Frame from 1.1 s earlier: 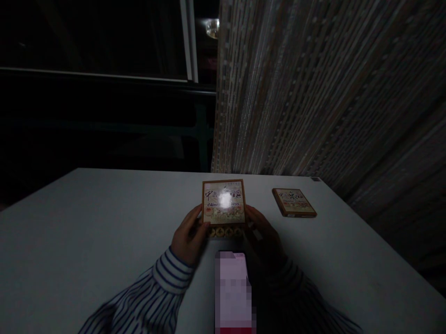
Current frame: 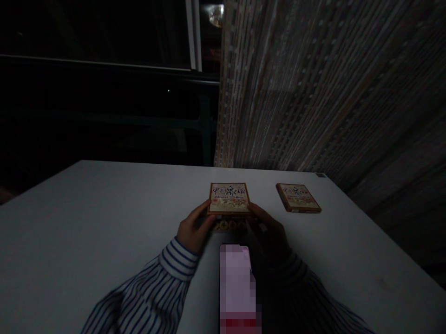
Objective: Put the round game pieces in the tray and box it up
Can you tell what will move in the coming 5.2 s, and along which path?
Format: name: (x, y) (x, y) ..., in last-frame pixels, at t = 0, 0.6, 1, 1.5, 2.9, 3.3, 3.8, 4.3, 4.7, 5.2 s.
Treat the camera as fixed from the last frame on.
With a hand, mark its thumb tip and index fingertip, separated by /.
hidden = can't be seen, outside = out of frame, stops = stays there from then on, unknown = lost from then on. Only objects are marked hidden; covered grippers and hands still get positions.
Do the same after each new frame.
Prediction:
Chinese chess box lid: (229, 199) (231, 198) (227, 197) (230, 202) (228, 210) stops
left hand: (214, 216)/(210, 201) (212, 203)/(212, 195) (207, 198)/(207, 191) (210, 203)/(210, 196) (211, 222)/(213, 210) (211, 226)/(212, 215) (212, 230)/(212, 216) (213, 230)/(213, 218) (212, 230)/(215, 220) (217, 223)/(216, 220)
right hand: (250, 220)/(247, 205) (252, 209)/(250, 196) (249, 202)/(247, 191) (252, 208)/(249, 196) (248, 223)/(244, 213) (249, 227)/(244, 218) (249, 230)/(242, 222) stops

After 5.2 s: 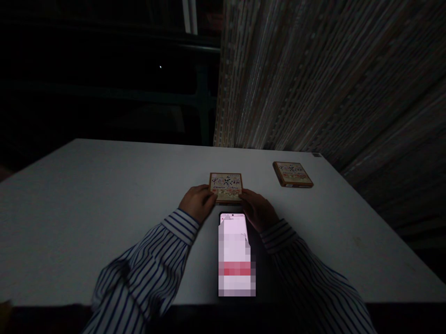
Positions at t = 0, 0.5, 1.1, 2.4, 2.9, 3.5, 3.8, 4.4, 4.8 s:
left hand: (216, 196)/(215, 194) (226, 191)/(224, 180) (225, 187)/(224, 180) (221, 187)/(216, 175) (212, 183)/(212, 179) (212, 180)/(212, 177) (215, 182)/(211, 177) stops
right hand: (243, 202)/(237, 197) (242, 201)/(238, 197) (234, 188)/(232, 177) (239, 189)/(238, 180) (240, 188)/(239, 185) (241, 188)/(240, 185) (242, 189)/(241, 186) (243, 188)/(240, 183) (246, 182)/(243, 178)

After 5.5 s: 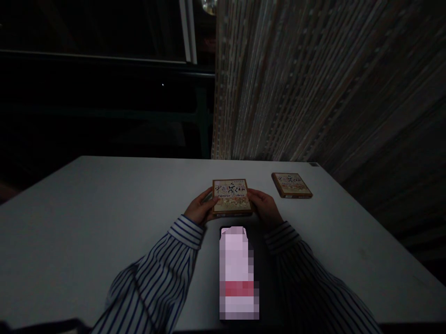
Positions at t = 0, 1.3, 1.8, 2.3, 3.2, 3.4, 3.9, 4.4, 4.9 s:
Chinese chess box lid: (231, 198) (230, 201) (234, 208) (238, 215) (245, 208) (249, 207) (260, 205) (276, 205) (294, 211)
left hand: (219, 199)/(213, 188) (214, 198)/(211, 190) (220, 209)/(215, 198) (229, 221)/(220, 204) (229, 212)/(223, 198) (233, 212)/(226, 196) (243, 208)/(236, 193) (258, 204)/(250, 193) (276, 206)/(266, 196)
right hand: (247, 195)/(244, 190) (247, 197)/(246, 193) (251, 203)/(249, 199) (256, 209)/(253, 204) (265, 205)/(262, 200) (269, 204)/(266, 199) (282, 203)/(279, 196) (298, 203)/(294, 196) (317, 208)/(312, 201)

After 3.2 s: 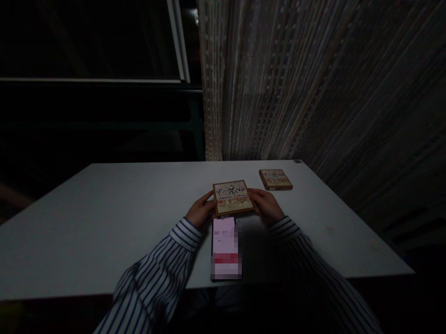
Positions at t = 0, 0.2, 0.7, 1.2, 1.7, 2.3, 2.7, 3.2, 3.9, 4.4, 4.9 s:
Chinese chess box lid: (232, 198) (235, 197) (244, 194) (257, 193) (273, 198) (285, 205) (290, 207) (290, 209) (288, 205) stops
left hand: (219, 201)/(215, 191) (222, 200)/(217, 190) (230, 197)/(225, 187) (242, 193)/(237, 186) (258, 195)/(251, 188) (273, 202)/(268, 196) (277, 205)/(274, 199) (277, 206)/(275, 204) (290, 222)/(282, 207) (289, 223)/(283, 208) (287, 218)/(280, 204)
right hand: (247, 194)/(246, 190) (250, 193)/(249, 189) (260, 191)/(260, 186) (273, 190)/(271, 185) (290, 194)/(288, 190) (301, 201)/(297, 199) (305, 204)/(302, 202) (303, 206)/(301, 203) (303, 207)/(298, 200) (304, 223)/(296, 207) (302, 221)/(295, 204)

